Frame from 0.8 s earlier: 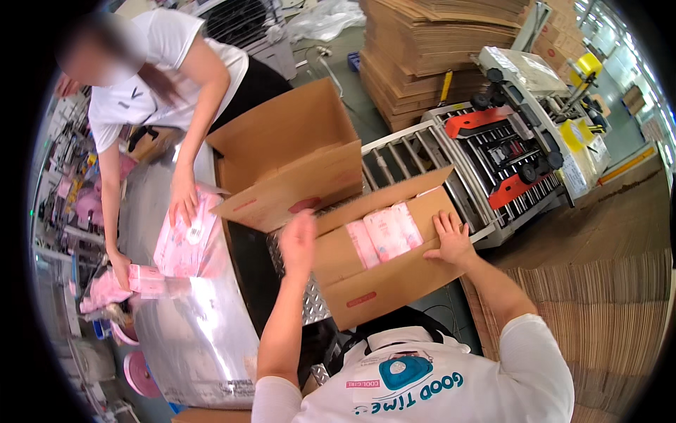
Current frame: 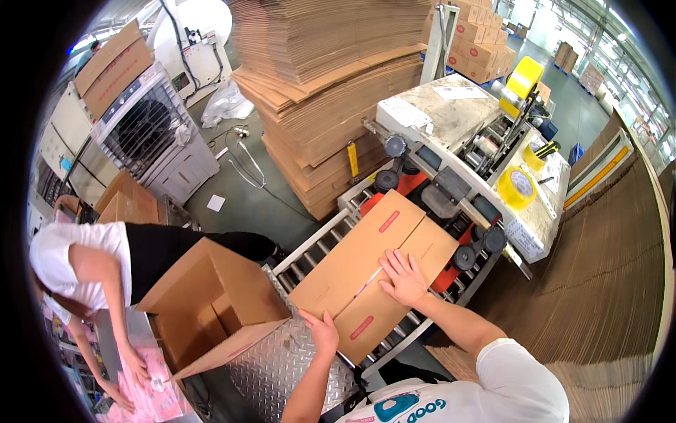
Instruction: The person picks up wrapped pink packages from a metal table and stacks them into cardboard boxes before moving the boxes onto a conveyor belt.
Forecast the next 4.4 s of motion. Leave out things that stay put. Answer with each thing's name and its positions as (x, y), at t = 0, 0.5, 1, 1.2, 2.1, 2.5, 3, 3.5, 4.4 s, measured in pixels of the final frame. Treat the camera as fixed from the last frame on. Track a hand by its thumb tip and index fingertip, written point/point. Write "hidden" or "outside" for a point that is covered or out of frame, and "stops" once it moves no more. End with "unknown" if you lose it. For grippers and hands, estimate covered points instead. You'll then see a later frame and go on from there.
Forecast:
cardboard box filled with pink packages: (372, 273) (415, 234) (428, 245) (428, 245) hidden hidden hidden hidden hidden
empty foldable cardboard box: hidden (661, 255) (661, 255) (662, 259) (544, 235) (315, 352) (313, 383) (333, 370) (293, 355)
left hand: (324, 319)/(295, 315) (354, 280)/(344, 277) (320, 377)/(313, 380) (310, 380)/(307, 379) outside/(241, 418) outside outside outside outside/(213, 413)
right hand: (378, 287)/(379, 263) (417, 255)/(421, 237) (642, 349)/(651, 340) (644, 341)/(651, 323) unknown

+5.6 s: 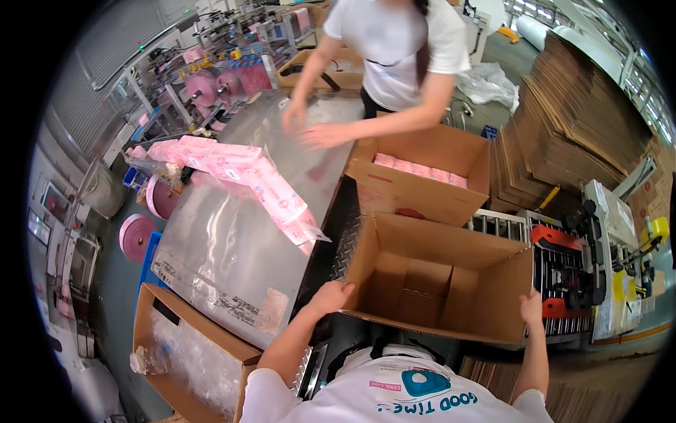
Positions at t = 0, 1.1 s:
empty foldable cardboard box: (438, 278) (390, 279)
left hand: (355, 286)/(346, 291) (310, 301)/(307, 299)
right hand: (522, 297)/(520, 290) (466, 285)/(464, 281)

